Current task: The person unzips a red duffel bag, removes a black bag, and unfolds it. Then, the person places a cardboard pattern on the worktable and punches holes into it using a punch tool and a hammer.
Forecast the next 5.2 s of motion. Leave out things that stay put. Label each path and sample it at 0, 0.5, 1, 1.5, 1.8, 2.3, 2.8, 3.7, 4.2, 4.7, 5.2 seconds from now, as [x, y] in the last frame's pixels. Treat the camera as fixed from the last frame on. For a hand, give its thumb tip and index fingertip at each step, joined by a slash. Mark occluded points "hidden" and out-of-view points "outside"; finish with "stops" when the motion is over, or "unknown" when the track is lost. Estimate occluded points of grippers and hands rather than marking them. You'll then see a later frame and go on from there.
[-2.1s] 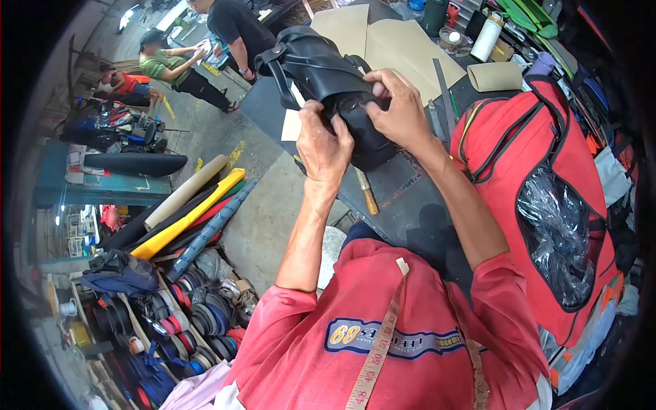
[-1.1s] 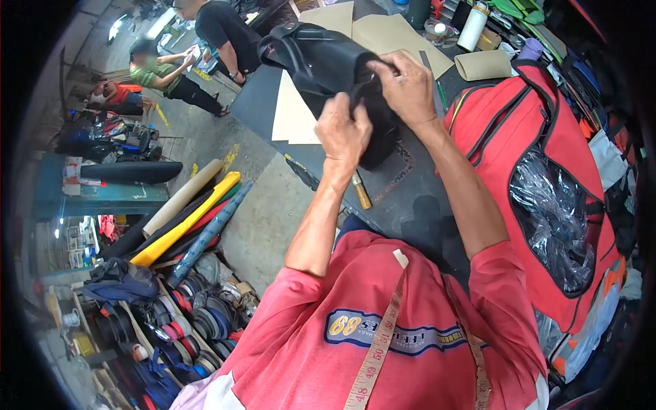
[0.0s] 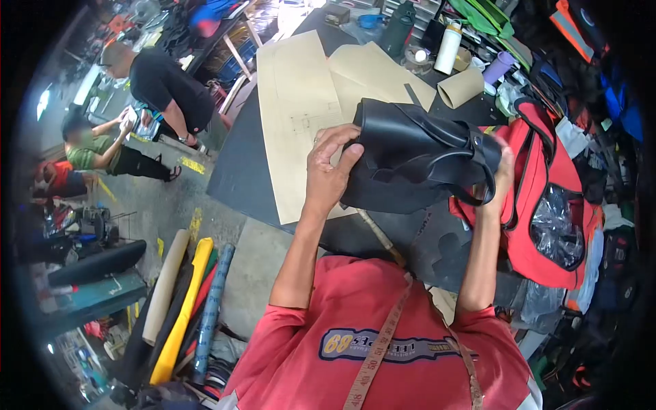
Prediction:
black leather bag: [418, 156] [375, 163] [295, 153] [202, 119] [210, 122] [210, 124] [214, 118] [225, 100] [230, 112] [228, 113] [218, 131]
left hand: [362, 147]/[358, 137] [339, 153]/[328, 113] [263, 227]/[258, 219] [278, 264]/[267, 257] [279, 277]/[268, 271] [259, 224]/[251, 217] [205, 122]/[189, 124] [174, 39]/[196, 21] [183, 52]/[184, 25] [260, 154]/[239, 152] [249, 149]/[230, 158]
right hand: [508, 150]/[496, 137] [450, 110]/[471, 110] [394, 1]/outside [175, 31]/[187, 21] [177, 76]/[187, 66] [178, 62]/[192, 46] [275, 75]/[284, 72] [258, 158]/[262, 127] [279, 117]/[268, 95] [253, 125]/[259, 105] [221, 133]/[225, 123]

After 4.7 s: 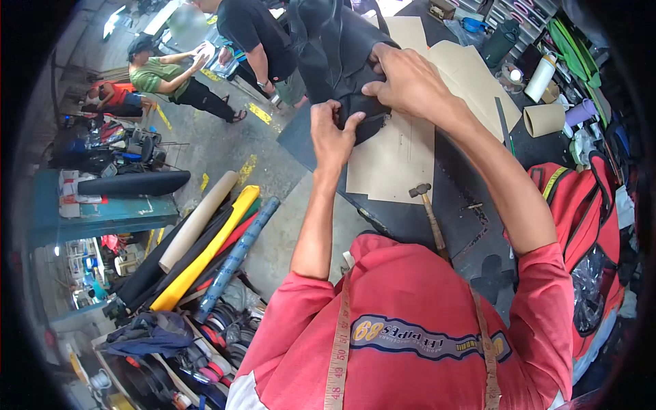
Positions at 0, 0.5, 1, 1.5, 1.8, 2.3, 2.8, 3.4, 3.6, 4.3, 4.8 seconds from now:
black leather bag: [343, 64] [331, 77] [335, 76] [340, 79] [361, 85] [410, 86] [362, 65] [313, 36] [316, 41] [468, 46] [468, 46]
left hand: [359, 115]/[338, 107] [354, 106]/[330, 109] [339, 110]/[325, 123] [315, 118]/[304, 115] [331, 27]/[298, 24] [376, 13]/[372, 1] outside outside outside [418, 82]/[426, 76] unknown
right hand: [370, 83]/[380, 66] [339, 79]/[343, 70] [394, 99]/[394, 79] [389, 114]/[393, 96] [402, 150]/[410, 123] [411, 173]/[416, 136] unknown

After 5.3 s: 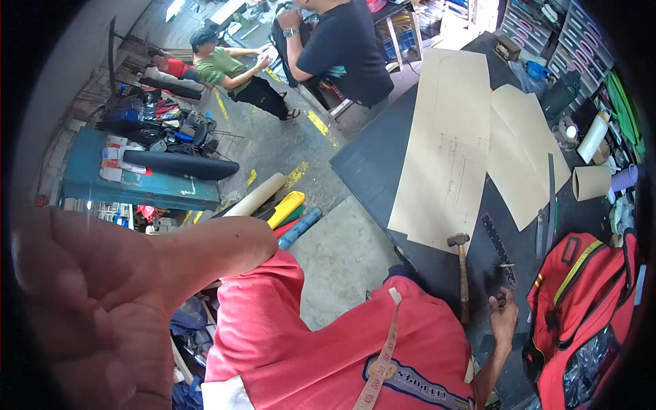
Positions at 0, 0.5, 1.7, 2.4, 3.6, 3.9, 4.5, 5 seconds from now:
wooden-handled hammer: [463, 277] [463, 277] [463, 277] [463, 277] [463, 277] [462, 272] [496, 323] [496, 320]
long marked cardboard pattern: [447, 149] [447, 149] [447, 149] [447, 149] [447, 149] [447, 149] [448, 175] [446, 169]
right hand: [493, 301]/[501, 289] [499, 307]/[511, 291] [497, 301]/[509, 290] [501, 265]/[507, 257] [484, 278]/[488, 277] [458, 274]/[469, 275] [497, 320]/[501, 325] [504, 296]/[513, 285]

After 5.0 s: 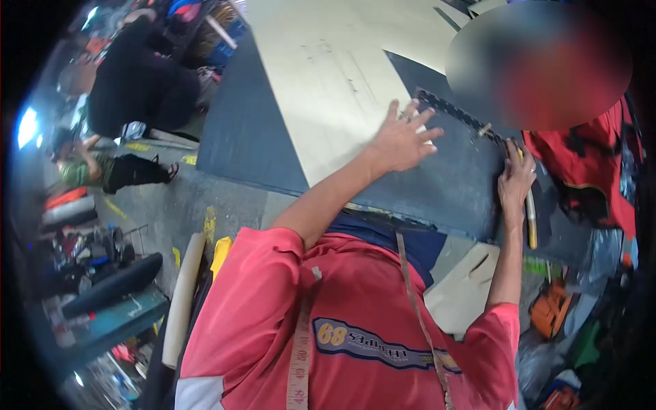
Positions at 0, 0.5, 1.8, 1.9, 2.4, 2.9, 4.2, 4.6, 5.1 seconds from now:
wooden-handled hammer: [527, 193] [525, 189] [525, 185] [526, 186] [515, 182] [480, 179] stops
small metal punch tool: [484, 130] [476, 130] [363, 158] [339, 155] [261, 165] hidden [293, 255] [266, 245] [278, 76]
long marked cardboard pattern: [333, 77] [325, 89] [308, 104] stops
left hand: [433, 149]/[440, 129] [411, 175]/[416, 153] [350, 175]/[358, 165] [336, 169]/[339, 163] [233, 172]/[231, 157] outside/[155, 395] [305, 260]/[293, 263] [278, 250]/[272, 244] [276, 78]/[279, 69]
right hand: [511, 163]/[511, 142] [480, 134]/[480, 130] [516, 175]/[532, 169] [520, 175]/[532, 172] [513, 179]/[516, 181] [475, 173]/[483, 167] [395, 282]/[391, 276] [405, 228]/[400, 221] [370, 217]/[365, 181]

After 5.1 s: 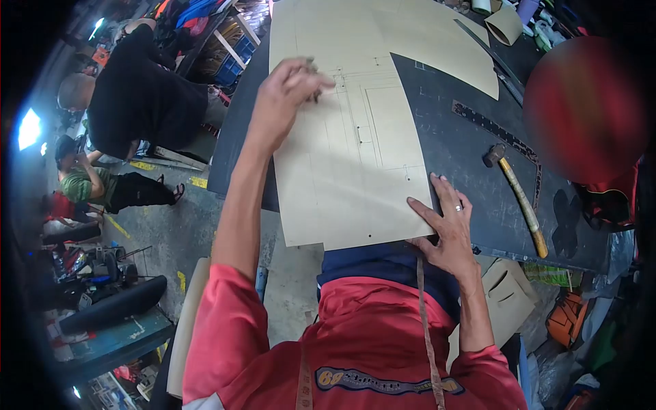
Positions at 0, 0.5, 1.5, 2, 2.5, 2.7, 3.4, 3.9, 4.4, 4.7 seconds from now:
wooden-handled hammer: [519, 195] [519, 195] [519, 192] [519, 192] [519, 191] [519, 192] [519, 192] [538, 189] [515, 173] [491, 139]
small metal punch tool: [313, 80] [335, 54] [336, 58] [337, 58] [339, 58] [339, 58] [343, 61] stops
left hand: [315, 79]/[315, 70] [339, 53]/[342, 50] [341, 57]/[344, 55] [341, 58]/[344, 57] [342, 59]/[345, 58] [343, 60]/[346, 58] stops
right hand: [415, 244]/[412, 204] [415, 240]/[413, 200] [517, 197]/[527, 190] [519, 197]/[525, 192] [518, 196]/[525, 191] [518, 197]/[525, 192] [519, 197]/[525, 193] [536, 196]/[534, 198] [514, 179]/[509, 184] [488, 141]/[477, 156]

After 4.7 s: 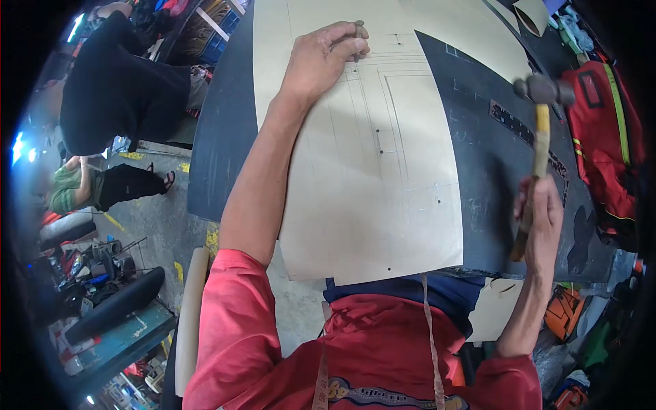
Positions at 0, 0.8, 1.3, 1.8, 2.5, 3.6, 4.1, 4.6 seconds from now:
wooden-handled hammer: [538, 164] [470, 47] [444, 45] [518, 175] [518, 197] [534, 192] stops
small metal punch tool: [359, 38] [360, 40] [359, 40] [358, 39] [357, 39] [359, 39] [323, 19] [308, 16]
left hand: [359, 42]/[361, 42] [360, 45]/[361, 42] [361, 44]/[360, 44] [360, 43]/[360, 44] [361, 44]/[361, 44] [362, 46]/[362, 42] [332, 22]/[330, 16] [321, 16]/[321, 18]
right hand: [542, 177]/[523, 186] [471, 54]/[486, 76] [459, 57]/[479, 74] [518, 185]/[522, 191] [518, 209]/[525, 202] [533, 202]/[540, 195] stops

